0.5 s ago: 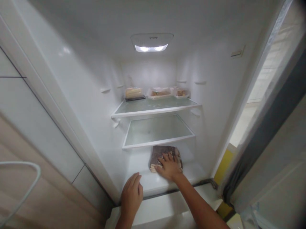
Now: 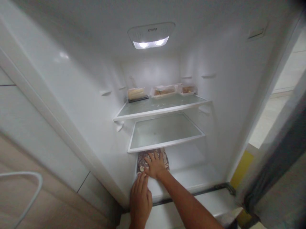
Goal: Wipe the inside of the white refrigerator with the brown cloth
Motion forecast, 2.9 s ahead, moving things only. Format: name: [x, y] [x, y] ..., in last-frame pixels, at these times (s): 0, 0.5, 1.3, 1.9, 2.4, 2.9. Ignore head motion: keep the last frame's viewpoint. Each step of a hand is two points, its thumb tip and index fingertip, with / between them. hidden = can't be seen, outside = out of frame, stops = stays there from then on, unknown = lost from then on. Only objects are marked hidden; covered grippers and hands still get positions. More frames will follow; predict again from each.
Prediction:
brown patterned cloth: [153, 161] [153, 166] [153, 178] [182, 175] [187, 158] [170, 142]
left hand: [145, 189]/[148, 174] [145, 190]/[148, 177] [145, 191]/[146, 179] [149, 192]/[151, 181] [147, 186]/[150, 176] [147, 190]/[151, 178]

